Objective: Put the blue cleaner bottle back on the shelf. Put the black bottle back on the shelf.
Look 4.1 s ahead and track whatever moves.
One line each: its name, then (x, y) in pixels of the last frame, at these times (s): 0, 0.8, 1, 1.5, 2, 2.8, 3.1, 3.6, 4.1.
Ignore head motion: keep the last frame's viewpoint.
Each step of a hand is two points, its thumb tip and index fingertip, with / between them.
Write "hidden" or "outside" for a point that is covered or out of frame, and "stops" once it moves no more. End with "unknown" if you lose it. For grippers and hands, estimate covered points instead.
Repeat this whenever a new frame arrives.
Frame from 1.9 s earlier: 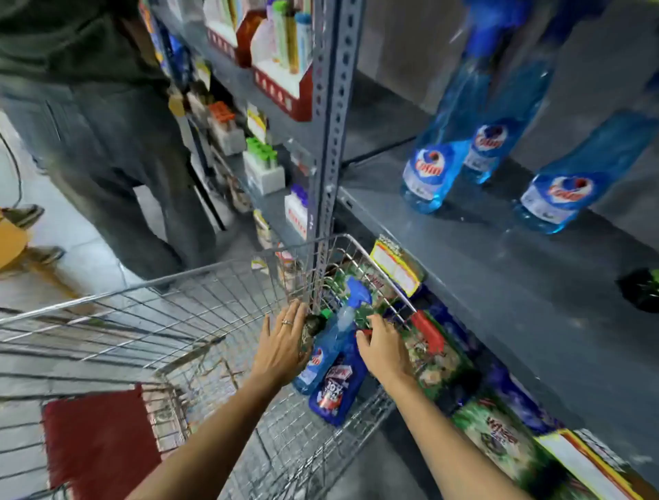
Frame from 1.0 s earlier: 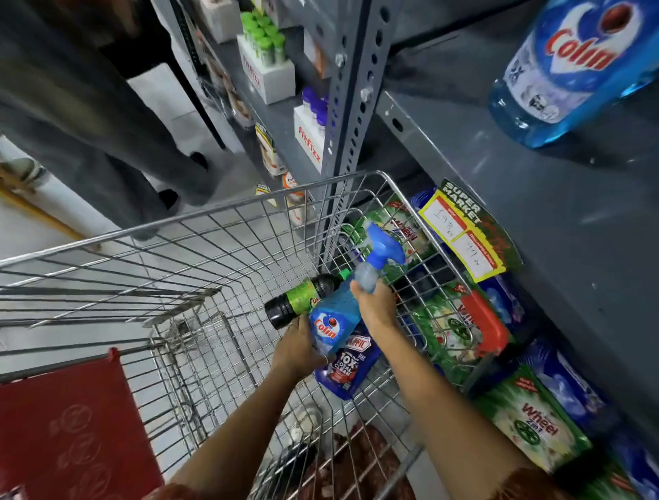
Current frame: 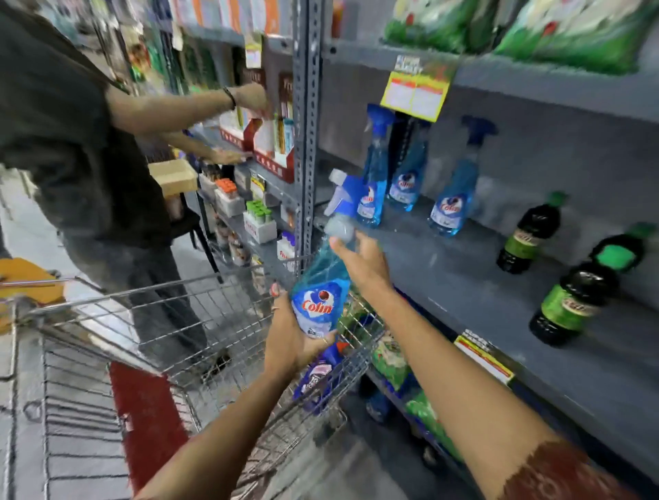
blue Colin spray bottle: (327, 273) (462, 242) (464, 242) (428, 211) (410, 204) stops
left hand: (343, 330)/(311, 296) (470, 327)/(416, 278) (475, 321)/(423, 274) (439, 270)/(409, 241) (424, 247)/(398, 226) (323, 300)/(312, 282) (291, 333)/(281, 321) (289, 379)/(277, 361) (292, 344)/(301, 353)
right hand: (332, 236)/(336, 235) (476, 185)/(485, 177) (472, 189)/(480, 175) (427, 190)/(439, 176) (410, 186)/(422, 173) (361, 262)/(362, 258) (326, 313)/(326, 308) (308, 349)/(311, 349) (296, 325)/(299, 343)

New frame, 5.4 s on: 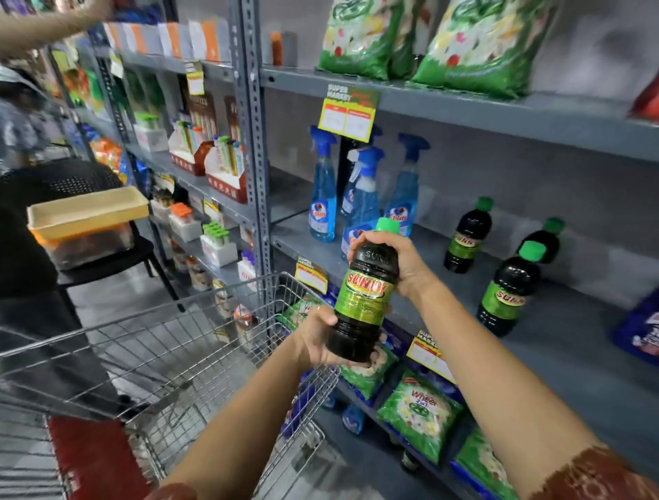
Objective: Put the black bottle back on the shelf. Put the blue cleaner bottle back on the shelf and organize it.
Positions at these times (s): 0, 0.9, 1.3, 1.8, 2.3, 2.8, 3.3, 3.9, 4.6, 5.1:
black Sunny bottle with green cap: (366, 294) (446, 260) (446, 267) (453, 267) stops
dark blue Harpic bottle: (300, 404) (300, 404) (300, 404) (300, 404) (300, 404) (292, 401) (288, 402) (275, 348) (405, 297) (591, 352)
left hand: (352, 330)/(391, 323) (448, 296)/(432, 277) (441, 303)/(427, 281) (330, 320)/(328, 310) (270, 369)/(260, 362) (274, 400)/(262, 413) (272, 414)/(271, 426) (273, 376)/(268, 377) (405, 349)/(409, 339) (561, 403)/(566, 388)
right hand: (365, 238)/(358, 247) (441, 230)/(444, 227) (439, 239)/(448, 222) (386, 252)/(386, 246) (300, 317)/(297, 316) (283, 375)/(302, 374) (283, 386)/(292, 385) (273, 338)/(275, 332) (405, 273)/(414, 267) (615, 307)/(611, 314)

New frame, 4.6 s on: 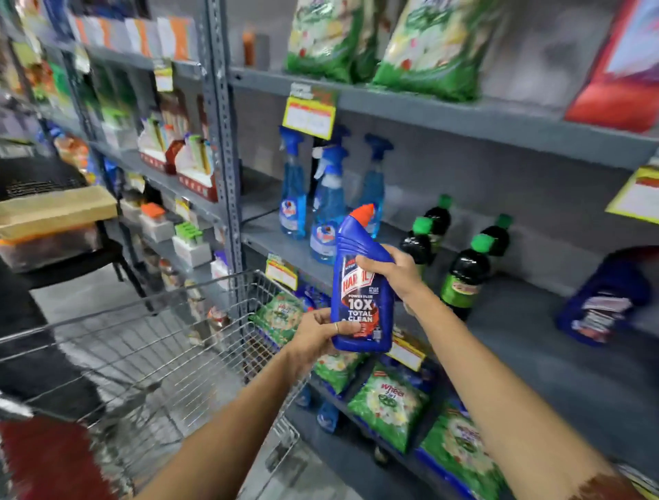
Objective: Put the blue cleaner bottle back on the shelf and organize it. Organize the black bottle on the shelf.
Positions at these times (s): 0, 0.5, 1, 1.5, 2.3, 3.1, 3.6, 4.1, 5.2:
black Sunny bottle with green cap: (416, 247) (416, 247) (416, 247) (416, 247) (416, 247) (416, 247) (416, 247) (416, 247) (405, 257)
dark blue Harpic bottle: (361, 286) (522, 330) (592, 345) (605, 344) (612, 337) (623, 346) (618, 348) stops
left hand: (363, 335)/(366, 326) (502, 379)/(505, 365) (564, 385)/(555, 364) (587, 378)/(571, 358) (630, 390)/(562, 329) (642, 411)/(561, 337) (494, 365)/(455, 313) (408, 301)/(377, 264) (399, 283)/(385, 260)
right hand: (361, 263)/(369, 256) (544, 289)/(541, 295) (614, 325)/(624, 312) outside outside outside (600, 391)/(648, 381) (462, 323)/(486, 306) (436, 294)/(479, 287)

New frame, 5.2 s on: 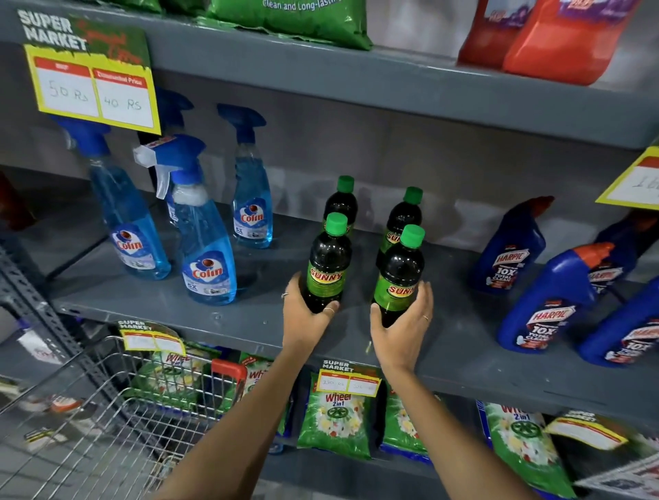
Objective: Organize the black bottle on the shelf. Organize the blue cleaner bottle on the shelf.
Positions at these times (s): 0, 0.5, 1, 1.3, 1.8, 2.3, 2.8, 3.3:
blue Colin spray bottle: (202, 235) (202, 235) (206, 237) (205, 230) (203, 228) (198, 224) (194, 223) (190, 223)
blue Colin spray bottle: (124, 211) (124, 211) (123, 205) (118, 200) (109, 199) stops
left hand: (328, 301)/(300, 275) (168, 272)/(151, 270) (170, 263)/(108, 248) (168, 257)/(120, 240) (158, 251)/(107, 243) (166, 169)/(184, 169) (166, 175)/(174, 169) (157, 187)/(171, 208)
right hand: (375, 303)/(417, 282) (265, 301)/(270, 279) (201, 294)/(220, 283) (200, 284)/(216, 270) (200, 283)/(216, 268) (202, 283)/(219, 267) (202, 282)/(219, 267) (206, 296)/(230, 265)

